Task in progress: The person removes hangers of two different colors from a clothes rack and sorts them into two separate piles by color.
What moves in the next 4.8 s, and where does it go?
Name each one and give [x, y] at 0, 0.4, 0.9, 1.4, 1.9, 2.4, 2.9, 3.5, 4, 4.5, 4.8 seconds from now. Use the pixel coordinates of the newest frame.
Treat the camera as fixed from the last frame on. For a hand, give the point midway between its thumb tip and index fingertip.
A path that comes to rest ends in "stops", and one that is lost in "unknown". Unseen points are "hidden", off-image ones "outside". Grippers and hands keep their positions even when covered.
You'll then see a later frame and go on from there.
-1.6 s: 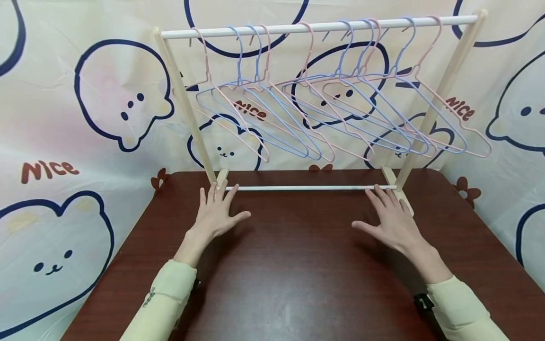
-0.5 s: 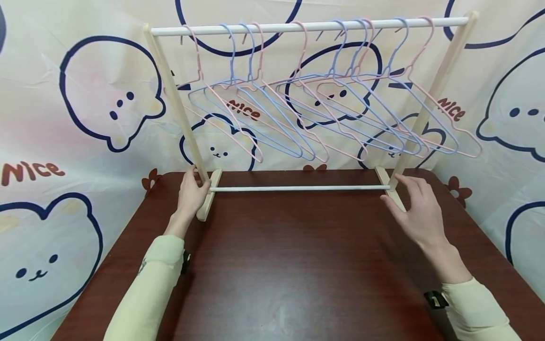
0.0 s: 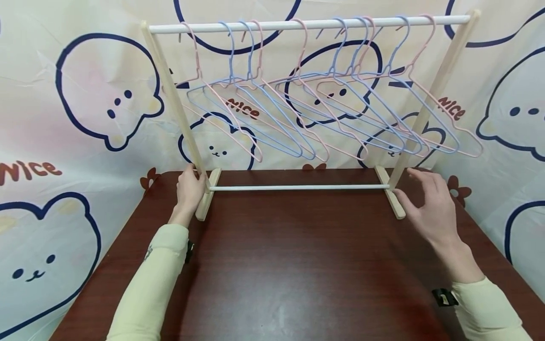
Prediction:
pink wire hanger: [411, 101] [411, 101] [411, 101] [411, 101] [411, 101] [411, 101] [411, 99] [419, 94] [428, 97] [431, 103] [429, 110]
right hand: [398, 181] [414, 176] [436, 160] [454, 150] [454, 146] [453, 140] [455, 138] [465, 134] [475, 139] [478, 148] [475, 156]

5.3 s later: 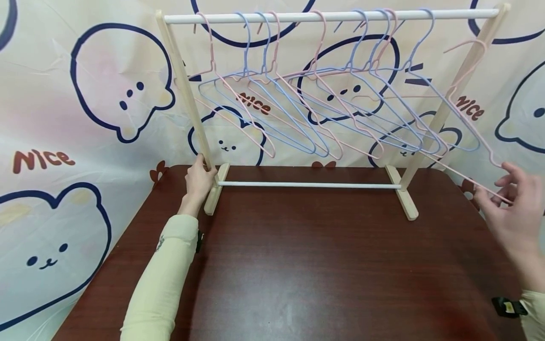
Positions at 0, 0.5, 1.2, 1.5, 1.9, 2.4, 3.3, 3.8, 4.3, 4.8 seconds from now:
pink wire hanger: [442, 128] [431, 142] [411, 165] [401, 177] [382, 191] [364, 208] [358, 223] [358, 229] stops
right hand: [487, 176] [477, 191] [466, 209] [455, 218] [440, 229] [426, 241] [417, 253] [414, 261] [416, 259] [421, 241]

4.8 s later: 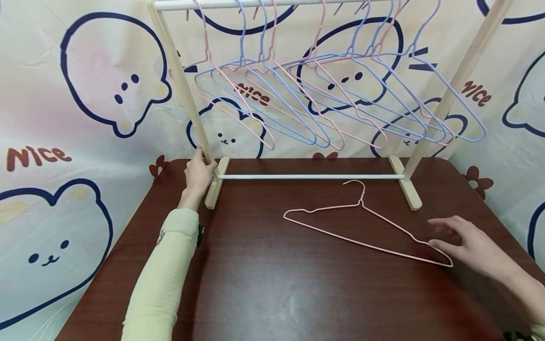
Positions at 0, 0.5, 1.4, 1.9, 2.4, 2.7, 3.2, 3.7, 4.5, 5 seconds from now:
blue wire hanger: [412, 83] [412, 83] [412, 83] [412, 83] [412, 83] [412, 83] [412, 83] [419, 83] [421, 78] [408, 98]
right hand: [424, 232] [436, 204] [464, 165] [470, 132] [457, 123] [455, 119] [454, 117] [464, 118] [461, 122] [450, 140]

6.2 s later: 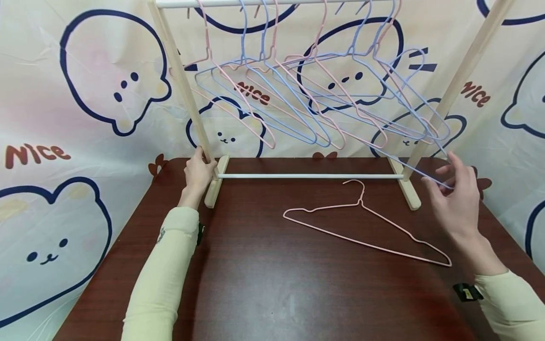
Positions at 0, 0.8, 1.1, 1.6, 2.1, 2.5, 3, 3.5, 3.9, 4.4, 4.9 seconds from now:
blue wire hanger: [391, 123] [419, 126] [397, 138] [360, 159] [322, 184] [301, 199] [281, 211] [268, 219] [260, 227] [260, 231] [260, 232]
right hand: [431, 165] [458, 168] [440, 178] [403, 194] [373, 208] [351, 217] [331, 225] [312, 237] [305, 245] [306, 249] [316, 238]

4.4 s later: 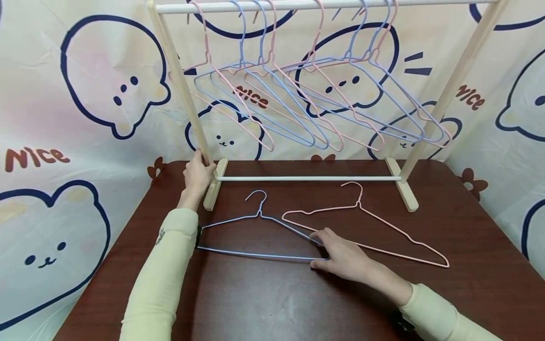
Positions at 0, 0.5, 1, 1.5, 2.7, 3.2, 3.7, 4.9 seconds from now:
pink wire hanger: [378, 88] [378, 88] [378, 88] [378, 88] [378, 88] [378, 88] [378, 88] [397, 84]
right hand: [305, 251] [315, 239] [335, 214] [364, 192] [419, 155] [438, 139] [427, 131] [444, 132]

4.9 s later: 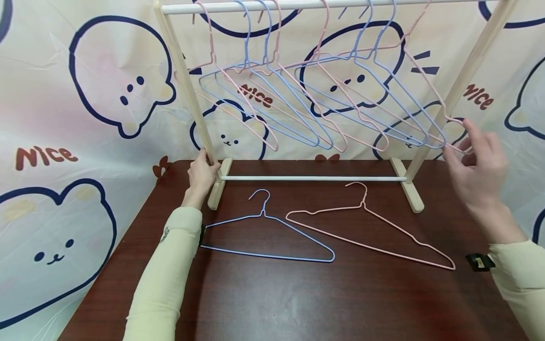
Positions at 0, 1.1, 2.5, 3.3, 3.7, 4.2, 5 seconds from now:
pink wire hanger: [404, 83] [442, 106] [398, 173] [369, 205] [365, 215] [364, 222] [364, 223]
right hand: [451, 132] [483, 166] [456, 219] [439, 238] [436, 245] [432, 254] [425, 245]

